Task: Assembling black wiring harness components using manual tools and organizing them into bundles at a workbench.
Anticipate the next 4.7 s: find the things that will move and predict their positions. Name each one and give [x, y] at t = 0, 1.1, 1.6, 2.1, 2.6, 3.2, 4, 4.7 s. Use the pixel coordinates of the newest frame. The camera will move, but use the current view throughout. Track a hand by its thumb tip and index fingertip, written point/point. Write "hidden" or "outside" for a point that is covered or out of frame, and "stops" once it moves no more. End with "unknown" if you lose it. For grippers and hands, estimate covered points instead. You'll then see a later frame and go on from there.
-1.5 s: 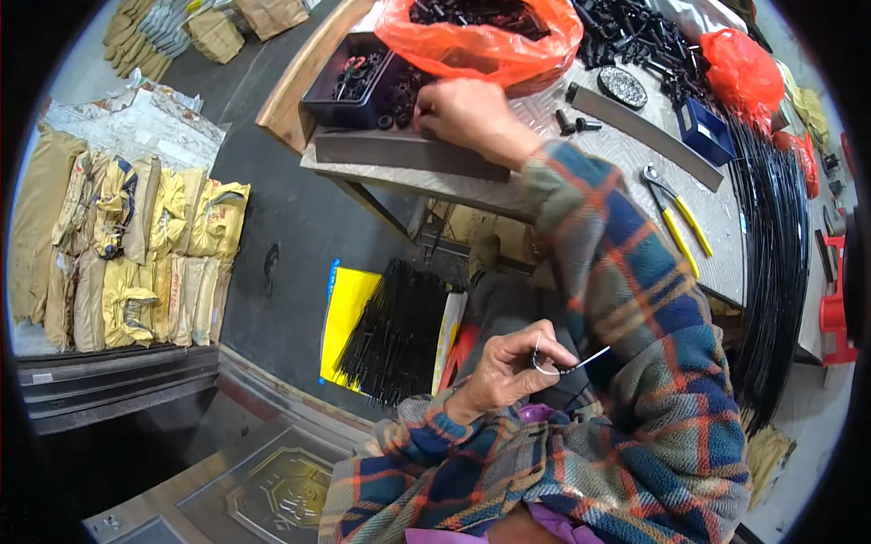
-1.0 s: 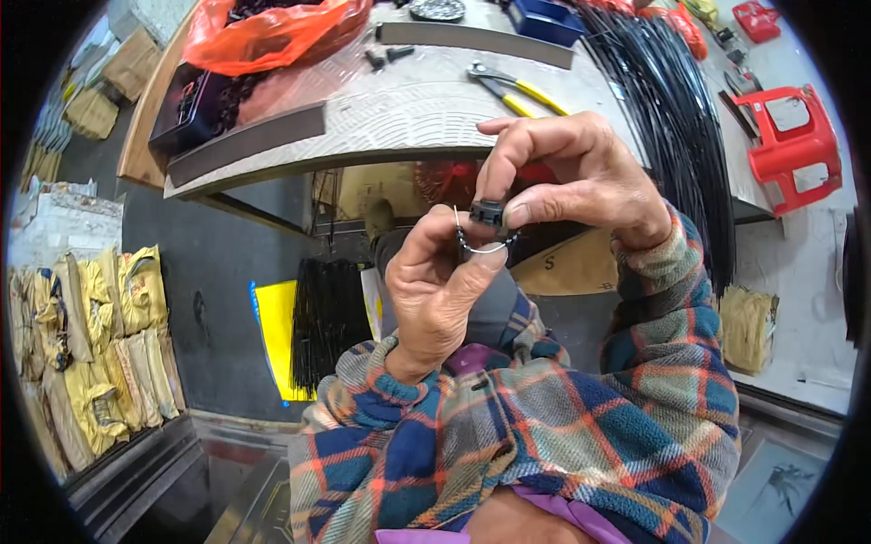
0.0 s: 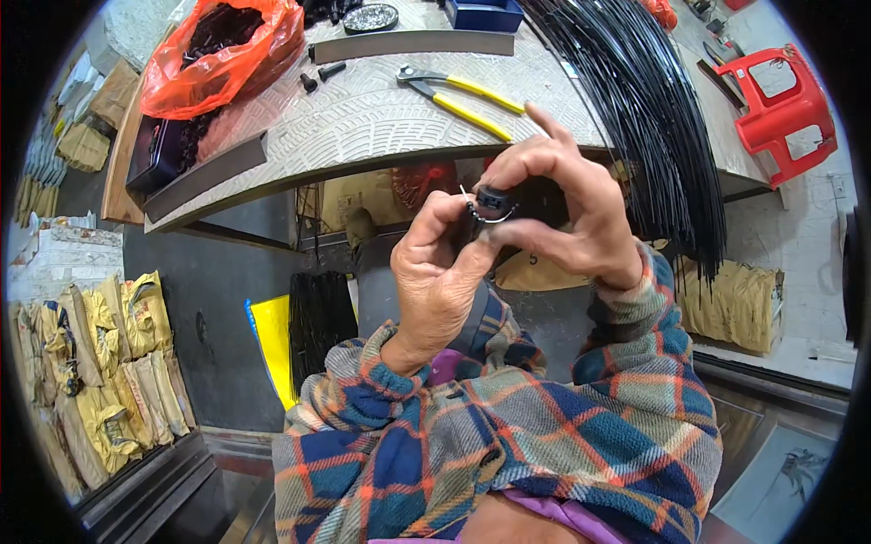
yellow-handled cutting pliers: [460, 99] [460, 99] [460, 99] [460, 99] [460, 99] [460, 99] [443, 89] [412, 303]
round black plastic hub: [493, 201] [404, 263] [383, 340] [352, 324] [338, 296] [319, 352] [331, 330] [330, 339]
wire-tied bundle of black ribs: [487, 220] [418, 304] [393, 358] [377, 327] [374, 310] [349, 348] [364, 360] [358, 358]
left hand: [496, 235]/[488, 206] [401, 291]/[385, 253] [367, 357]/[384, 315] [345, 342]/[340, 307] [334, 312]/[323, 278] [353, 355]/[329, 327] [347, 356]/[360, 300] [328, 364]/[355, 318]
right hand: [503, 238]/[503, 193] [416, 298]/[422, 271] [405, 365]/[404, 322] [370, 336]/[375, 291] [360, 313]/[352, 282] [365, 337]/[349, 323] [456, 104]/[480, 91] [469, 283]/[431, 259]

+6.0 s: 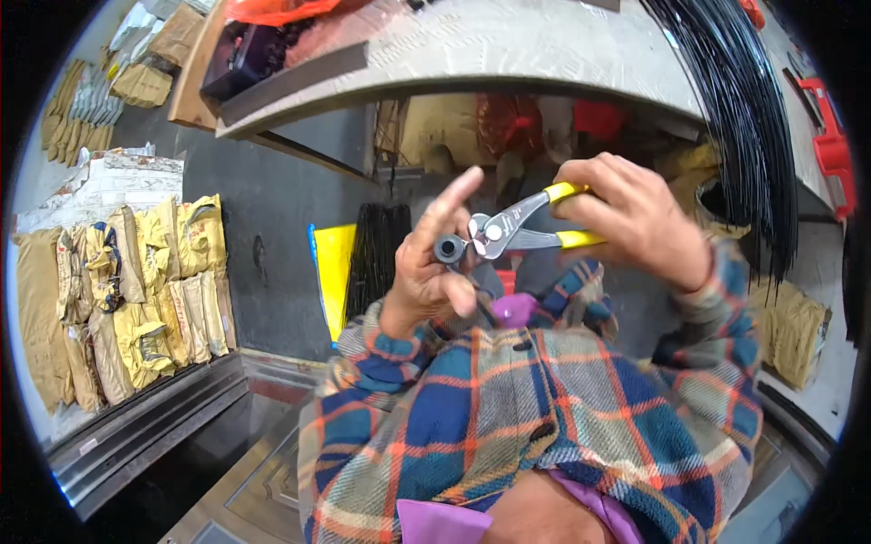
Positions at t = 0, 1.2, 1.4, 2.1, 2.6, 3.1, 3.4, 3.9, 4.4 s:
yellow-handled cutting pliers: [533, 222] [520, 230] [514, 230] [507, 202] outside outside outside outside [466, 43]
round black plastic hub: [448, 249] [454, 236] [446, 232] [431, 183] [440, 196] [424, 186] [424, 186] [414, 195] [410, 171]
wire-tied bundle of black ribs: [478, 288] [476, 268] [468, 262] [457, 218] [460, 230] [447, 217] [449, 218] [443, 228] [431, 217]
left hand: [465, 303]/[466, 183] [447, 259]/[474, 201] [436, 244]/[474, 201] [403, 181]/[472, 173] [429, 197]/[474, 185] [411, 182]/[458, 177] [408, 182]/[456, 175] [398, 192]/[447, 182] [373, 172]/[444, 139]
right hand: [571, 252]/[569, 212] [555, 242]/[537, 218] [559, 259]/[548, 235] [557, 235]/[553, 277] outside outside outside outside [460, 116]/[465, 100]

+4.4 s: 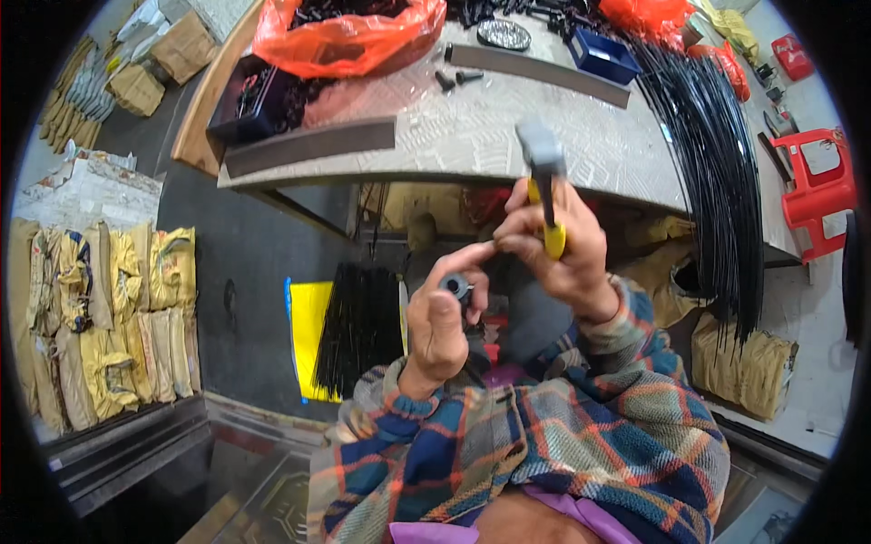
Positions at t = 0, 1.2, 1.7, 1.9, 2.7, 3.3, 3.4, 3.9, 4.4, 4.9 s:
yellow-handled cutting pliers: [546, 190] [627, 349] [555, 321] [534, 325] [540, 321] [547, 349] [550, 347] [566, 201] [600, 151] [600, 151]
round black plastic hub: [455, 287] [529, 390] [457, 351] [442, 346] [462, 350] [459, 354] [466, 355] [222, 400] hidden hidden
wire-tied bundle of black ribs: [474, 333] [540, 409] [481, 377] [466, 376] [488, 376] [481, 381] [486, 380] [326, 394] [274, 309] hidden
left hand: [431, 294]/[479, 251] [531, 416]/[545, 364] [439, 375]/[487, 330] [429, 370]/[477, 325] [459, 371]/[483, 308] [432, 369]/[495, 329] [444, 375]/[497, 336] [246, 437]/[256, 356] [286, 317]/[269, 301] [401, 350]/[388, 353]
right hand: [503, 235]/[510, 221] [551, 396]/[543, 373] [521, 333]/[523, 324] [563, 322]/[562, 317] [589, 325]/[573, 296] [589, 373]/[574, 362] [595, 376]/[576, 360] [582, 219]/[575, 195] [632, 170]/[630, 140] [598, 225]/[589, 197]

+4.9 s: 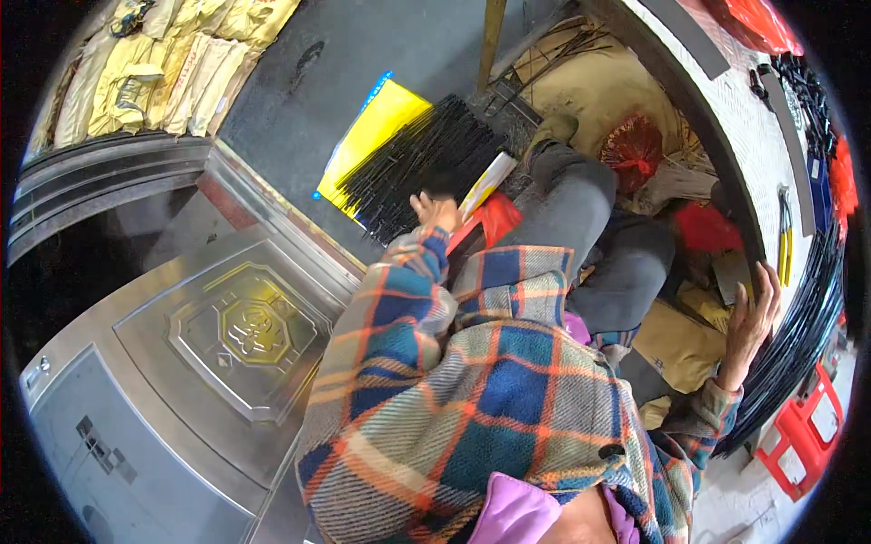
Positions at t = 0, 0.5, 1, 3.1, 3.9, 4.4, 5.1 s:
left hand: [462, 212]/[444, 206] [431, 257]/[422, 259] [400, 205]/[394, 203] outside [634, 342]/[650, 348] [600, 329]/[615, 331] [750, 350]/[774, 360]
right hand: [747, 285]/[763, 263] [744, 183]/[770, 166] [740, 152]/[762, 124] [731, 221]/[772, 202] [794, 331]/[796, 334] [806, 328]/[810, 329] [825, 330]/[844, 330]

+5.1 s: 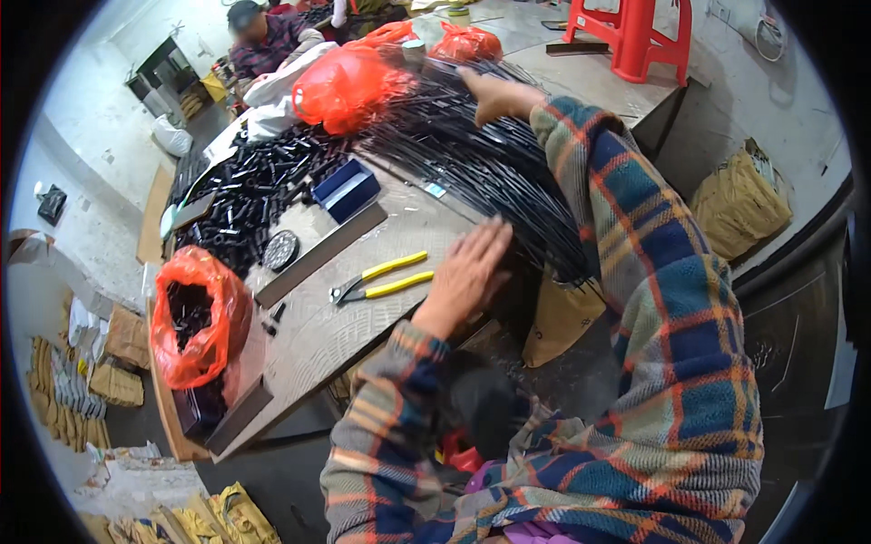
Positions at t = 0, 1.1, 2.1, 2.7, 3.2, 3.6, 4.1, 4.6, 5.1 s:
loose bundle of black ribs: hidden [495, 148] [519, 19] [386, 99] [360, 238] [320, 251] [318, 222] [342, 256] [350, 286]
left hand: [504, 278]/[509, 232] [477, 204]/[482, 188] [493, 216]/[478, 180] [452, 301]/[450, 270] [305, 175]/[320, 162] [320, 234]/[321, 201] [329, 210]/[333, 192] [319, 224]/[324, 200] [306, 236]/[322, 213]
right hand: [472, 116]/[458, 74] [504, 165]/[512, 161] outside/[490, 2] [383, 119]/[397, 128] [462, 226]/[454, 220] [487, 149]/[494, 143] [396, 203]/[408, 203] [367, 267]/[375, 256] [360, 298]/[354, 305]

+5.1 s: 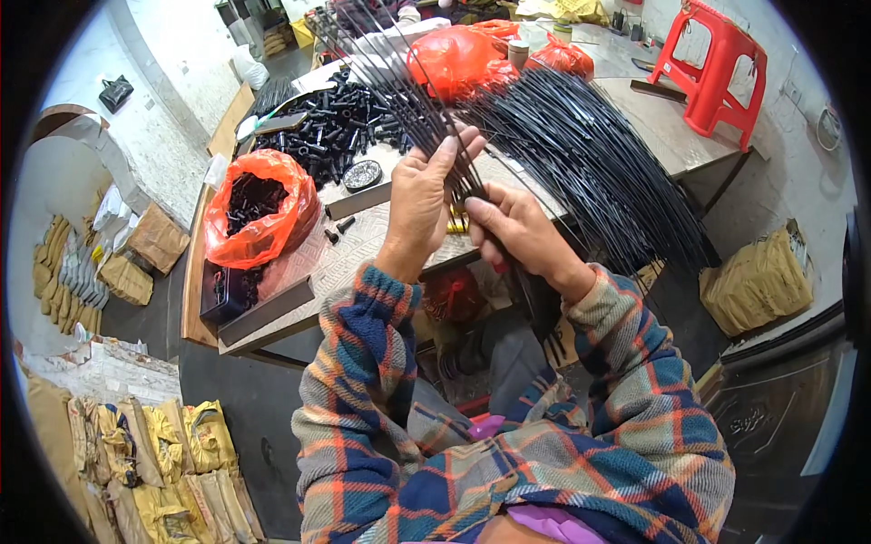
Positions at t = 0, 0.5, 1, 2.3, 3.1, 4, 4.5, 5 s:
loose bundle of black ribs: [465, 190] [426, 241] [393, 220] [407, 255] [403, 262] [407, 263] stops
left hand: [447, 139]/[460, 131] [405, 202]/[416, 182] [383, 171]/[395, 149] [413, 276]/[416, 239] [397, 267]/[407, 234] [431, 286]/[411, 231] [397, 268]/[410, 232] [409, 276]/[410, 231]
right hand: [472, 201]/[461, 209] [455, 281]/[435, 288] [439, 305]/[428, 309] [429, 137]/[429, 133] [407, 152]/[401, 150] [401, 170]/[393, 168] [407, 169]/[404, 171] [398, 173]/[394, 169]

